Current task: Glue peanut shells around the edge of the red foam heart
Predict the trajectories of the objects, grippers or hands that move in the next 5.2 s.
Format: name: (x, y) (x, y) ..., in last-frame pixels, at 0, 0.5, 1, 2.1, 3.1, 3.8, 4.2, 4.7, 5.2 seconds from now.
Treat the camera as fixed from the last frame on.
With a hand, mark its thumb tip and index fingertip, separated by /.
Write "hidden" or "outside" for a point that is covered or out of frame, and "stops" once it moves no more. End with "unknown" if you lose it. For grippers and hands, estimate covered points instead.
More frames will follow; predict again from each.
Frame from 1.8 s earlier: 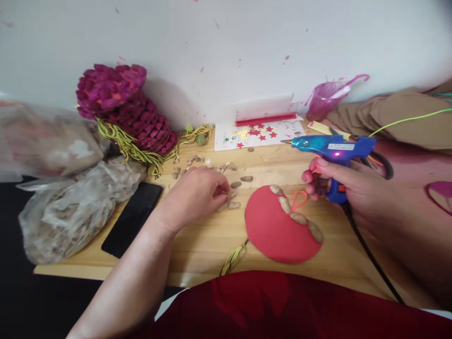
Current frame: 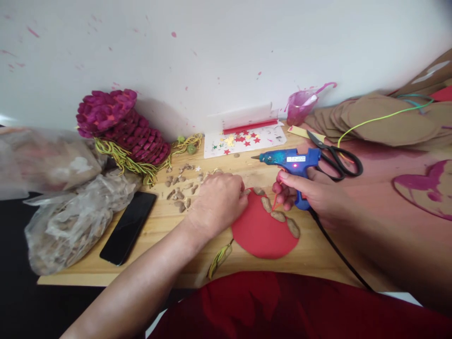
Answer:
pale peanut shell: (249, 191) (248, 190) (251, 207) stops
tan peanut shell: hidden hidden hidden hidden (230, 187) (247, 190) stops
left hand: (240, 192)/(238, 193) (243, 190)/(240, 193) (229, 175)/(226, 187) (231, 181)/(226, 194) (226, 189)/(230, 188) (239, 192)/(244, 191) (235, 183)/(239, 187) (238, 180)/(239, 187) (235, 177)/(239, 181)

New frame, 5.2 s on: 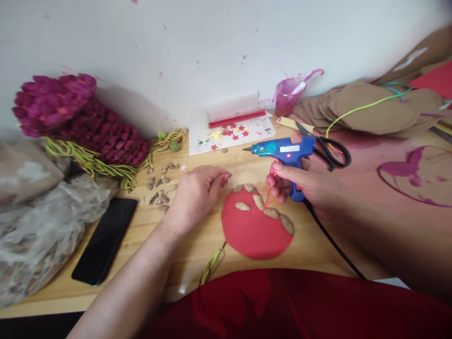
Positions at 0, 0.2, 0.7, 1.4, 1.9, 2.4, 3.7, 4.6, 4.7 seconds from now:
blue hot glue gun: (287, 152) (287, 150) (286, 151) (286, 152) (285, 153) (286, 153) (305, 149) (301, 171) (302, 171)
tan peanut shell: (237, 188) (237, 188) (237, 188) (238, 188) (239, 188) (239, 188) (230, 168) (226, 164) (225, 163)
left hand: (224, 175)/(229, 178) (227, 178)/(228, 183) (227, 191)/(234, 182) (231, 188)/(234, 186) (233, 192)/(237, 190) (232, 191)/(237, 190) (232, 170)/(228, 172) (224, 164)/(222, 172) (223, 166)/(223, 172)
right hand: (266, 165)/(273, 175) (266, 165)/(275, 173) (267, 165)/(274, 175) (267, 166)/(273, 176) (265, 167)/(272, 179) (266, 167)/(271, 180) (291, 160)/(280, 182) (283, 187)/(280, 206) (282, 187)/(279, 204)

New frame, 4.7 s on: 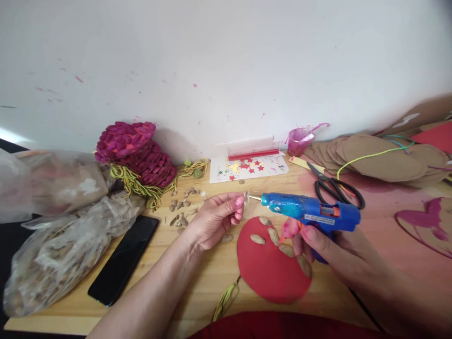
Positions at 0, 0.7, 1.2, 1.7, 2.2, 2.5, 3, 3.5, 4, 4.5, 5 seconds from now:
blue hot glue gun: (315, 214) (314, 213) (313, 211) (312, 209) (311, 208) (311, 208) (309, 208) (309, 218) stops

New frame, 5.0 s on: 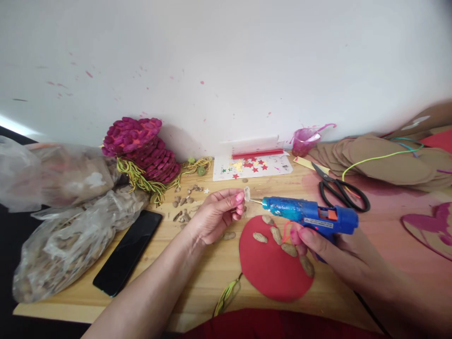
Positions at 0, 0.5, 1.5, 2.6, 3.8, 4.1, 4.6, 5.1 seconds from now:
blue hot glue gun: (314, 217) (311, 214) (294, 206) stops
tan peanut shell: (246, 194) (246, 194) (257, 219) stops
left hand: (246, 195)/(244, 201) (246, 195)/(245, 199) (252, 222)/(256, 221) (253, 220)/(255, 221) (253, 219)/(257, 220) (253, 218)/(257, 221) (254, 219)/(256, 223) (254, 219)/(256, 226)
right hand: (297, 228)/(299, 240) (294, 224)/(300, 243) (284, 215)/(278, 227) (284, 216)/(279, 226) (284, 218)/(278, 226) (284, 218)/(278, 226) (282, 216)/(277, 224) (281, 215)/(277, 227)

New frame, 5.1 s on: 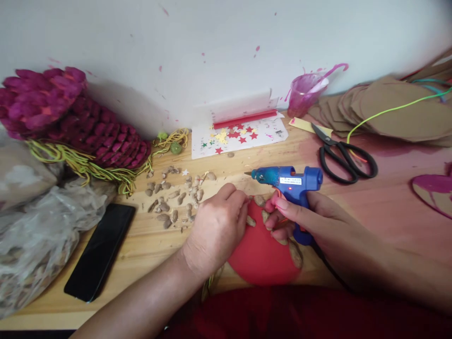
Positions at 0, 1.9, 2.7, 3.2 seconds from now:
blue hot glue gun: (288, 183) (289, 185) (308, 163) (308, 164)
left hand: (242, 202)/(245, 209) (242, 214)/(252, 205) (238, 206)/(245, 202) (238, 214)/(251, 203)
right hand: (274, 198)/(270, 209) (281, 193)/(296, 210) (302, 165)/(294, 188) (302, 164)/(298, 194)

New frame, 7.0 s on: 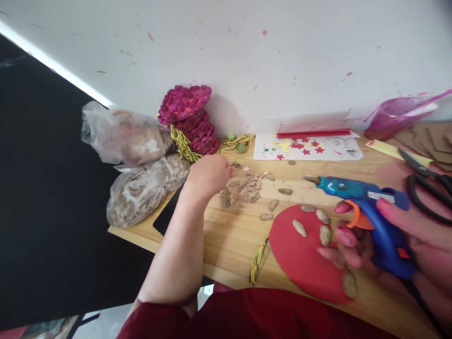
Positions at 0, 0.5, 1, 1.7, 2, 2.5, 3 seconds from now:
blue hot glue gun: hidden hidden hidden (392, 191) (392, 191) (381, 193) (380, 192)
tan peanut shell: hidden (232, 162) (257, 178) (275, 204) (281, 205) (299, 206) (297, 206)
left hand: (231, 168)/(228, 175) (226, 160)/(227, 164) (251, 174)/(253, 177) (271, 201)/(269, 203) (271, 202)/(275, 203) (292, 206)/(292, 206) (284, 194)/(286, 199)

